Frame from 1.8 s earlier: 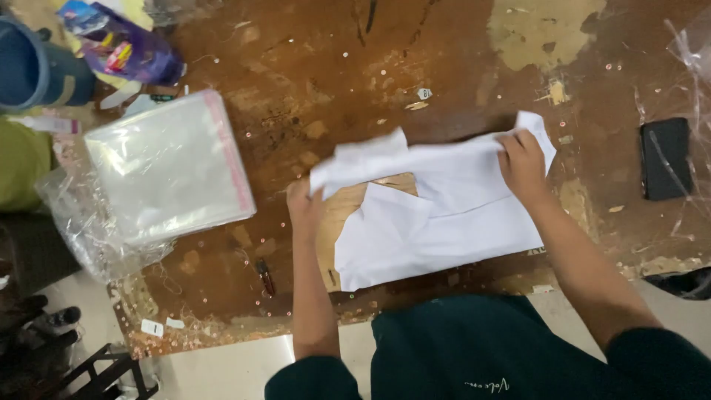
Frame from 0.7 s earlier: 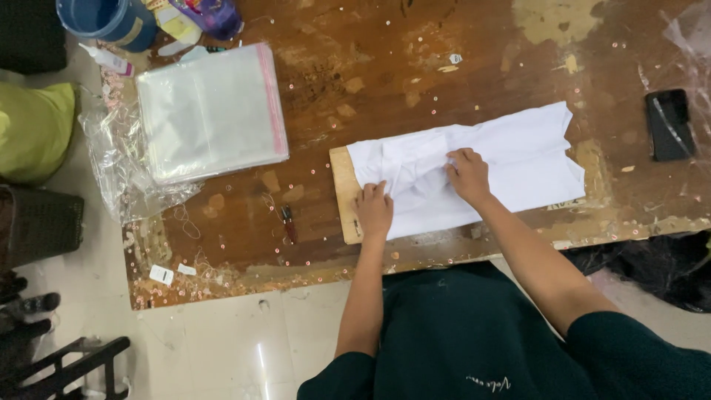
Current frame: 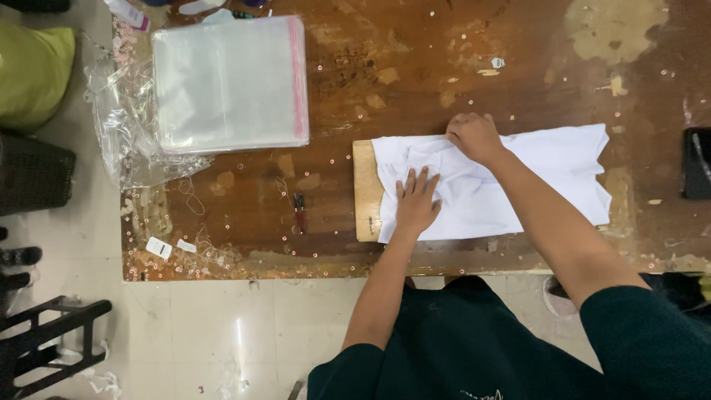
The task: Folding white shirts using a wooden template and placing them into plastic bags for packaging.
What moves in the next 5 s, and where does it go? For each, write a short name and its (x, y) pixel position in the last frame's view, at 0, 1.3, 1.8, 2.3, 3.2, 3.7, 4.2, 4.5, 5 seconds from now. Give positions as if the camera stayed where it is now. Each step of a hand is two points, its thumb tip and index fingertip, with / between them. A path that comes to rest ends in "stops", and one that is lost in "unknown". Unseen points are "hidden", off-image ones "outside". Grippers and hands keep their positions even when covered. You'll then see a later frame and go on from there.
white shirt: (491, 183) (495, 182) (499, 182) (493, 183) (418, 197) (406, 198) (428, 193) (422, 184) (417, 180)
wooden folding board: (416, 188) (416, 188) (416, 188) (416, 188) (404, 192) (385, 185) (442, 202) (438, 195) (427, 190)
left hand: (439, 202)/(438, 177) (445, 194)/(440, 177) (593, 244)/(595, 215) (610, 232)/(613, 207) (387, 245)/(378, 251) (370, 241)/(356, 250) (442, 271)/(433, 262) (425, 248)/(416, 248) (406, 238)/(402, 238)
right hand: (450, 135)/(450, 137) (511, 158)/(513, 136) (605, 153)/(612, 126) (590, 136)/(583, 124) (410, 146)/(392, 126) (416, 145)/(415, 139) (488, 164)/(479, 156) (475, 162)/(478, 154) (493, 153)/(495, 148)

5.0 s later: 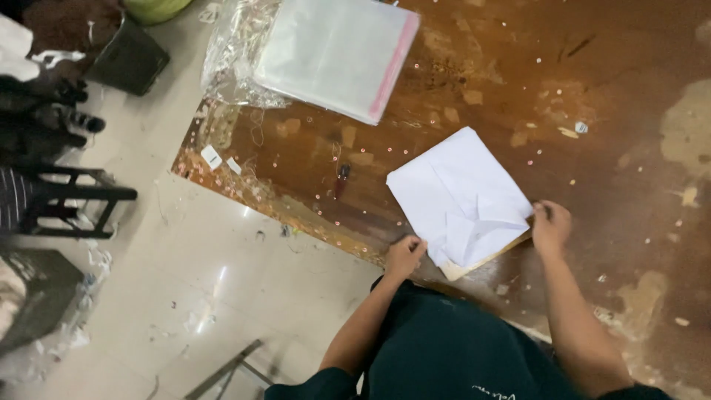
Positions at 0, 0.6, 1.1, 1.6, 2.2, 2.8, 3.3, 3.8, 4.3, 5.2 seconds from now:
white shirt: (459, 200) (468, 197) (481, 206) (470, 205) (474, 191) (554, 194) (488, 195) (561, 260) (572, 307) (513, 222)
wooden folding board: (464, 211) (507, 260) (596, 248) (663, 244) stops
clear plastic bag: hidden hidden hidden hidden hidden (333, 33) (340, 33) (461, 184) (481, 189) (519, 211)
left hand: (426, 244)/(422, 243) (467, 188)/(456, 168) (482, 199)/(486, 180) (445, 234)/(422, 225) (467, 222)/(467, 196) (366, 92)/(365, 84) (389, 100)/(387, 103) (455, 250)/(453, 242) (520, 257)/(527, 236) (560, 300)/(572, 292)
right hand: (539, 206)/(543, 203) (530, 286)/(527, 290) (610, 302)/(611, 296) (503, 209)/(514, 211) (474, 201)/(475, 203) (552, 204)/(557, 214) (488, 204)/(488, 213) (558, 272)/(559, 277) (568, 322)/(572, 335) (508, 250)/(518, 242)

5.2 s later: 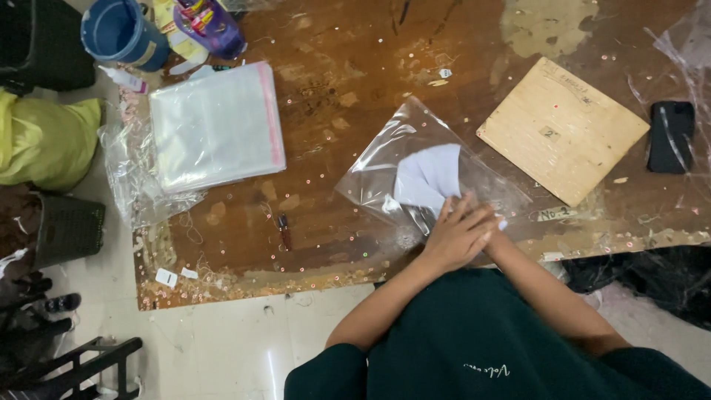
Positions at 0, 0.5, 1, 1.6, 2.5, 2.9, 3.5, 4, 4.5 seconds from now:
white shirt: (435, 187) (415, 176) (426, 186) (424, 175) (419, 171) (425, 164) (440, 164) (433, 160) (434, 165)
clear plastic bag: (428, 178) (426, 184) (427, 186) (429, 175) (422, 173) (430, 166) (443, 170) (436, 167) (434, 175)
left hand: (492, 237)/(500, 223) (455, 224)/(449, 206) (409, 218)/(392, 216) (461, 252)/(465, 214) (464, 210)/(467, 204) (443, 240)/(459, 213) (427, 242)/(438, 219) (421, 247)/(404, 217) (414, 250)/(412, 244)
right hand: (446, 212)/(450, 201) (439, 203)/(448, 173) (445, 221)/(446, 198) (463, 220)/(461, 225) (414, 173)/(422, 150) (428, 172)/(445, 147) (452, 213)/(462, 183) (462, 209)/(485, 184) (411, 254)/(412, 248)

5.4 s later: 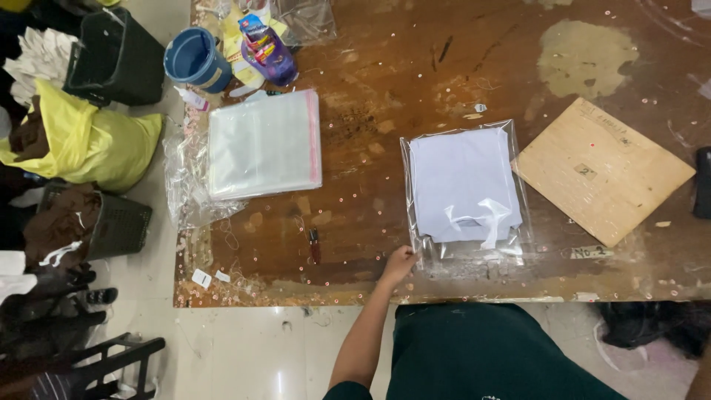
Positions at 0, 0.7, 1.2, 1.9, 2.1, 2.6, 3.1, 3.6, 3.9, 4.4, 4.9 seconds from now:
white shirt: (463, 186) (467, 188) (455, 197) (442, 183) (431, 200) (390, 135) hidden hidden hidden hidden hidden
clear plastic bag: (464, 196) (469, 188) (454, 196) (442, 183) (432, 200) (390, 135) hidden hidden hidden hidden hidden
left hand: (419, 256)/(415, 252) (422, 254)/(417, 255) (415, 245)/(409, 233) (453, 260)/(451, 235) (463, 268)/(468, 254) (456, 239)/(466, 226) (458, 251)/(460, 236) (479, 284)/(482, 264) (494, 321)/(517, 306) outside outside
right hand: (626, 270)/(626, 270) (526, 281)/(523, 254) (511, 232)/(516, 215) (474, 223)/(474, 206) (454, 177)/(461, 153) (424, 105)/(426, 97) (469, 188)/(469, 184) (475, 269)/(472, 252) (496, 313)/(504, 295) outside outside

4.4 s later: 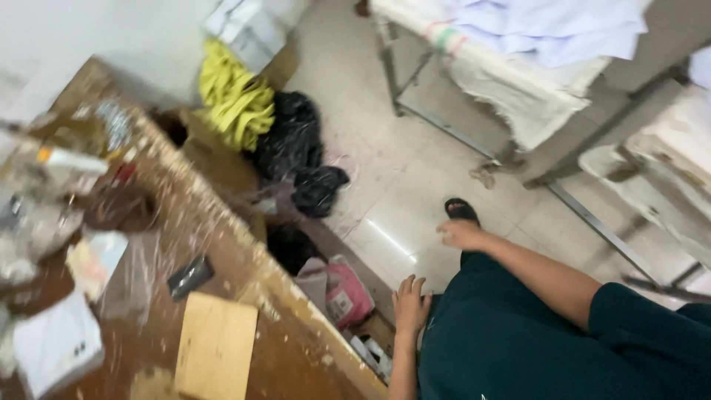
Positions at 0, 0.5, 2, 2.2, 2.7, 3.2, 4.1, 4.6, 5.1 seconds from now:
wooden folding board: (217, 349) (217, 349) (217, 349) (217, 349) (217, 349) (217, 349) (217, 349) (222, 336) (184, 387)
white shirt: hidden outside (356, 300) (337, 340) (253, 327) outside outside outside outside
left hand: (430, 292)/(424, 279) (443, 88)/(446, 79) (335, 289)/(326, 287) outside/(312, 396) outside/(309, 399) outside outside outside outside
right hand: (441, 240)/(437, 230) (535, 51)/(540, 42) (382, 299)/(372, 300) (331, 296)/(326, 294) (177, 294)/(181, 295) outside (243, 361)/(229, 363) (193, 343)/(188, 321) (154, 385)/(140, 391)

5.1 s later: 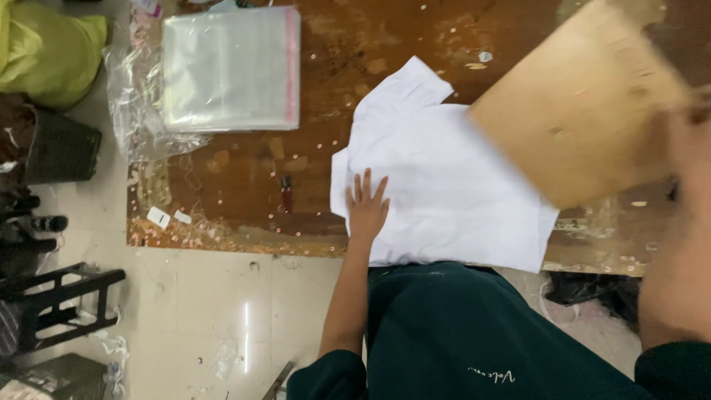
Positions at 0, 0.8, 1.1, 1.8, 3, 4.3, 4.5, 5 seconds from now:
wooden folding board: (583, 106) (381, 186) (384, 182) stops
white shirt: (442, 183) (448, 182) (448, 182) (456, 180) (466, 174) (448, 184) stops
left hand: (387, 200)/(385, 177) (323, 208)/(319, 200) (328, 207)/(322, 199) (382, 266)/(377, 255) (410, 229)/(413, 208) (377, 172)/(389, 167) (377, 188)/(390, 178) (393, 203)/(401, 186)
right hand: (641, 115)/(657, 101) (397, 196)/(397, 181) (449, 253)/(453, 234) (533, 259)/(522, 278) (485, 239)/(493, 221) (522, 169)/(524, 160) (493, 168)/(498, 152) (424, 196)/(418, 171)

